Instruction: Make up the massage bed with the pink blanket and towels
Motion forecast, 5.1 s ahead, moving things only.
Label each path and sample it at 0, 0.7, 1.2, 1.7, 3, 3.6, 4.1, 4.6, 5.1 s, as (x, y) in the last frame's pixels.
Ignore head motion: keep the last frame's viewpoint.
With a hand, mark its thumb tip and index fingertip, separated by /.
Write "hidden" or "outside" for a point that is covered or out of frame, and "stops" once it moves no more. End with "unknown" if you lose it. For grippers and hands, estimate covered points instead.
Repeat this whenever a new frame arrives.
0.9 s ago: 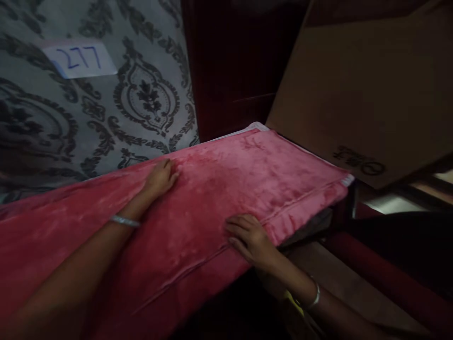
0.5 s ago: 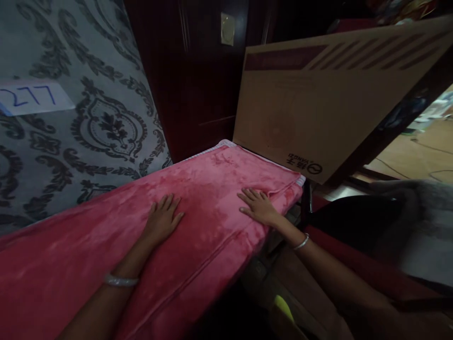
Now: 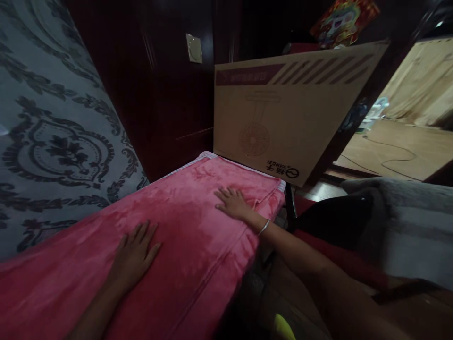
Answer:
left hand: (156, 243)/(155, 226) (156, 244)/(154, 227) (155, 247)/(156, 230) (153, 254)/(157, 232) (154, 254)/(157, 229) (155, 246)/(156, 229) (144, 243)/(149, 226) (49, 281)/(36, 271) (51, 282)/(38, 272)
right hand: (216, 205)/(215, 192) (243, 184)/(244, 180) (231, 174)/(231, 169) (219, 168)/(218, 165) (213, 167)/(212, 163) (243, 182)/(244, 175) (205, 198)/(202, 187) (98, 257)/(93, 244) (218, 174)/(218, 171)

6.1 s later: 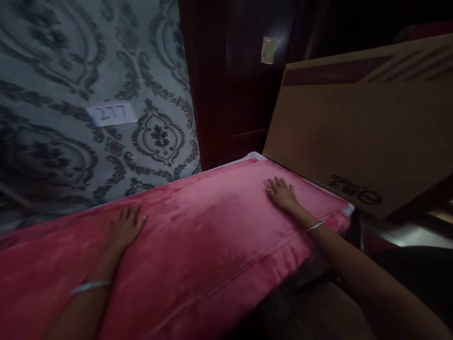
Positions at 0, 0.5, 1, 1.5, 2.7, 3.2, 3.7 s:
left hand: (142, 215)/(135, 207) (120, 249)/(116, 236) (121, 254)/(122, 237) (120, 256)/(118, 241) unknown
right hand: (266, 189)/(266, 181) (153, 252)/(153, 233) (287, 202)/(291, 198) (130, 242)/(131, 225) (231, 178)/(229, 172) unknown

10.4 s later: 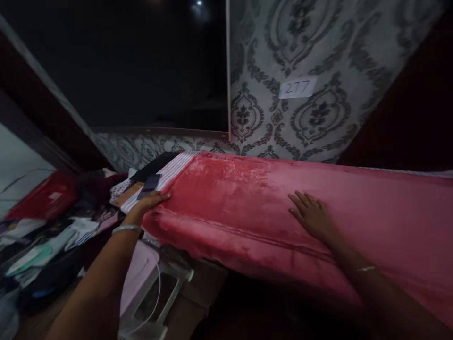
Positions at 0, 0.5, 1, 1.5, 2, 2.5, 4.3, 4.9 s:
pink plush blanket: hidden (330, 207) (339, 211) (339, 208) (355, 211) (362, 211) (372, 219) (332, 205)
right hand: (291, 208)/(289, 196) (289, 206)/(287, 194) (295, 189)/(289, 180) (282, 178)/(283, 164) (320, 185)/(318, 171) (323, 181)/(322, 165) unknown

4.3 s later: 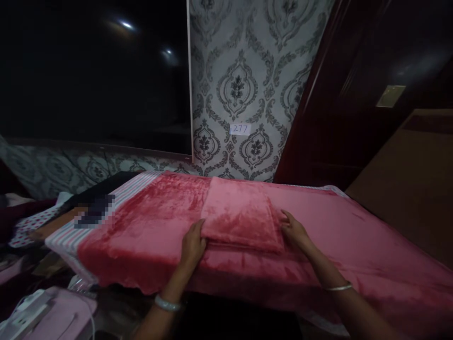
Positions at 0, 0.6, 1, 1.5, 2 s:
pink plush blanket: (287, 219) (268, 214) (261, 212) (260, 213) (264, 216)
left hand: (198, 238)/(204, 220) (196, 249)/(203, 227) (198, 249)/(206, 230) (188, 250)/(197, 228) (188, 243)/(199, 223)

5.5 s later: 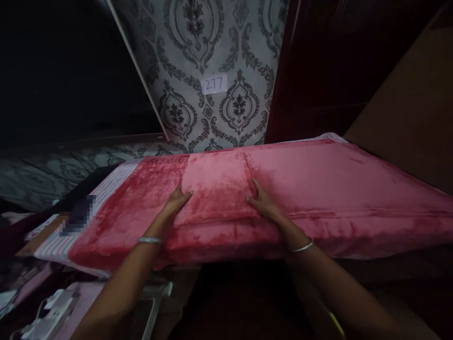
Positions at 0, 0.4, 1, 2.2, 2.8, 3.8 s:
left hand: (193, 191)/(190, 185) (193, 195)/(183, 184) (190, 199)/(183, 186) (237, 190)/(244, 184) (235, 151)/(234, 149) (237, 151)/(236, 154)
right hand: (247, 197)/(250, 177) (252, 195)/(256, 180) (259, 197)/(261, 184) (255, 206)/(254, 188) (259, 210)/(248, 195) (259, 210)/(250, 204)

